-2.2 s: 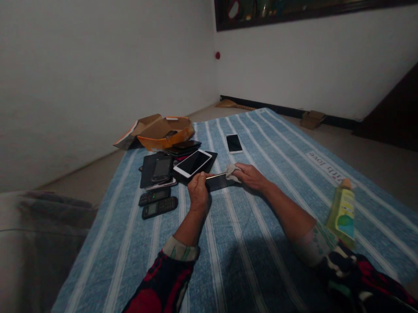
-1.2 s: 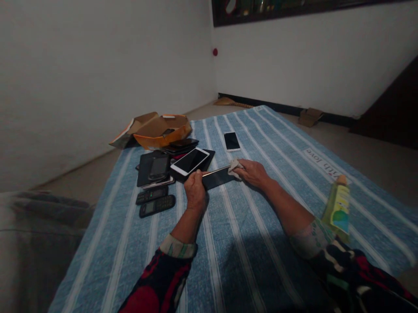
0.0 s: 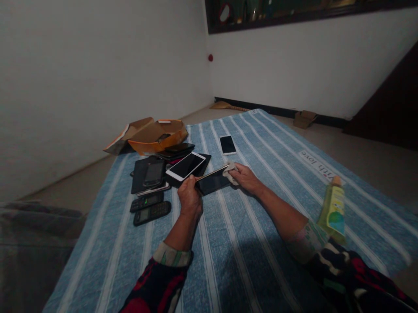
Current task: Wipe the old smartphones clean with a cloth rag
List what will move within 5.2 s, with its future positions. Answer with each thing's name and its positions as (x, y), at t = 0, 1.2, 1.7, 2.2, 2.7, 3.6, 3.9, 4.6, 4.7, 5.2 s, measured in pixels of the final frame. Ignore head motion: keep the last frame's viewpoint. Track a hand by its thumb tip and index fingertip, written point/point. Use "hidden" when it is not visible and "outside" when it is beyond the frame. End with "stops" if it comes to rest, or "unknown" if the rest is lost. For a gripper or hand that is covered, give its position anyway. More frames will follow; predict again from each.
gold smartphone with black screen: (214, 181) (212, 181) (208, 180) (205, 182) (202, 179) (208, 177) (205, 182) stops
crumpled whitish cloth rag: (229, 172) (210, 168) (207, 167) (209, 169) (213, 178) (222, 173) (218, 177) (216, 180) stops
left hand: (194, 175)/(198, 180) (203, 174)/(211, 173) (198, 171)/(206, 173) (196, 167)/(204, 169) (187, 167)/(194, 170) (192, 173)/(193, 176) (188, 172)/(195, 180) (193, 175)/(200, 182) stops
right hand: (228, 171)/(224, 172) (213, 171)/(211, 174) (212, 170)/(209, 175) (210, 171)/(204, 172) (210, 178)/(209, 182) (224, 174)/(222, 177) (222, 178)/(219, 179) (218, 181)/(217, 185) stops

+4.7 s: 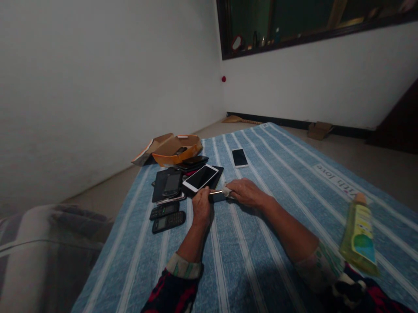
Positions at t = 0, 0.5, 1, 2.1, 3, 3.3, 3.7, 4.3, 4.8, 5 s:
gold smartphone with black screen: (220, 196) (220, 196) (220, 197) (226, 207) (227, 202) (222, 205) (225, 205) (223, 203) (222, 201) (220, 199)
crumpled whitish cloth rag: (227, 191) (228, 191) (230, 193) (238, 210) (243, 196) (227, 203) (221, 200) (220, 199) (220, 197) (218, 196)
left hand: (209, 186)/(214, 192) (209, 187)/(215, 194) (212, 192)/(217, 194) (222, 223)/(222, 196) (222, 210)/(223, 202) (221, 207)/(224, 202) (219, 203)/(223, 199) (217, 199)/(222, 199) (214, 196)/(219, 200) (214, 196)/(218, 201)
right hand: (230, 193)/(229, 196) (230, 194)/(229, 198) (231, 194)/(232, 199) (243, 213)/(234, 209) (246, 199)/(240, 191) (230, 205)/(225, 196) (223, 202)/(218, 195) (222, 201)/(219, 198) (222, 198)/(220, 195) (220, 199)/(217, 195)

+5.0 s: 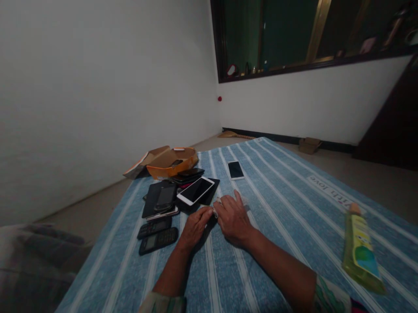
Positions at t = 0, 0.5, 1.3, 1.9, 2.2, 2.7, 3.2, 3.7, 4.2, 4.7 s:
crumpled whitish cloth rag: (216, 210) (213, 208) (216, 210) (219, 206) (212, 208) (224, 203) (211, 207) (214, 204) stops
right hand: (217, 213)/(214, 209) (213, 213)/(209, 205) (219, 210)/(212, 210) (224, 204)/(217, 204) (214, 210)/(208, 209) (227, 200)/(221, 199) (212, 208)/(207, 206) (217, 204)/(213, 203) (215, 207)/(208, 204) (219, 205)/(211, 204)

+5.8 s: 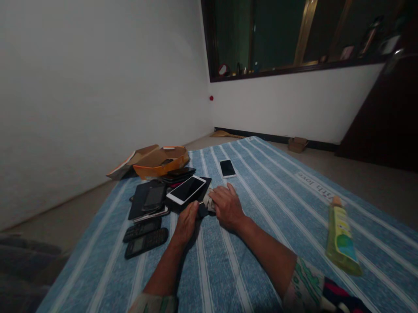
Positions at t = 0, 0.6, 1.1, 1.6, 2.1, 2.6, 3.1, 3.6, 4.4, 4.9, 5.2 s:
crumpled whitish cloth rag: (210, 201) (203, 206) (222, 194) (205, 204) (222, 195) (212, 199) (206, 201) (210, 198) (214, 194) (206, 198) (223, 187)
left hand: (199, 200)/(204, 209) (200, 202)/(204, 208) (200, 202)/(201, 213) (201, 203)/(203, 213) (200, 203)/(200, 216) (200, 203)/(203, 213) (201, 205)/(203, 214) (201, 204)/(202, 215) (200, 204)/(202, 216) stops
right hand: (214, 202)/(206, 197) (207, 207)/(199, 203) (230, 195)/(219, 190) (210, 206)/(204, 203) (228, 195)/(220, 191) (217, 200)/(209, 201) (213, 200)/(205, 204) (213, 202)/(209, 198) (220, 200)/(211, 197) (212, 204)/(204, 202) (225, 196)/(217, 193)

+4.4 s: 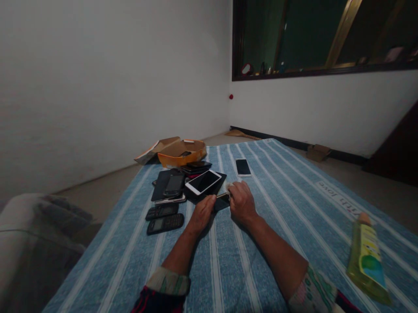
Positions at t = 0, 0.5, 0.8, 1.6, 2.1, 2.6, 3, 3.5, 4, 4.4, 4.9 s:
gold smartphone with black screen: (223, 201) (221, 203) (225, 200) (239, 191) (241, 190) (222, 206) (225, 201) (220, 206) (220, 206) (226, 201) (226, 201)
crumpled whitish cloth rag: (229, 189) (221, 191) (238, 183) (214, 195) (215, 195) (220, 194) (237, 187) (220, 195) (220, 195) (239, 186) (241, 188)
left hand: (216, 195)/(216, 207) (216, 196)/(215, 208) (217, 196)/(215, 209) (219, 199)/(218, 207) (219, 201)/(219, 206) (218, 202)/(219, 206) (217, 198)/(216, 210) (218, 199)/(218, 209) (218, 199)/(217, 210) (217, 199)/(219, 209) (218, 199)/(223, 201)
right hand: (235, 195)/(226, 191) (226, 197)/(219, 194) (239, 192)/(232, 188) (218, 202)/(211, 200) (220, 202)/(214, 202) (226, 201)/(220, 198) (241, 193)/(233, 190) (224, 202)/(219, 200) (224, 201)/(219, 199) (241, 193)/(234, 189) (244, 188)/(237, 185)

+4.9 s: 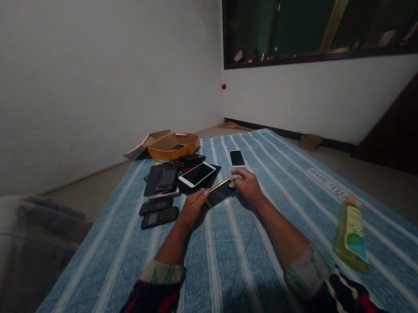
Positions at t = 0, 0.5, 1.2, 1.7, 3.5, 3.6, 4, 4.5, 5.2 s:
crumpled whitish cloth rag: (234, 179) (223, 176) (211, 176) (215, 177) (219, 182) (219, 181) (221, 181) (224, 182) (226, 193)
left hand: (211, 191)/(216, 193) (215, 190)/(219, 191) (215, 187)/(220, 186) (215, 186)/(220, 186) unknown
right hand: (237, 179)/(231, 176) (230, 180)/(220, 182) (217, 178)/(209, 179) (216, 180)/(210, 178) (212, 178)/(212, 176) (214, 177)/(213, 174) (215, 177)/(215, 175) (218, 178)/(216, 175) (219, 189)/(219, 187)

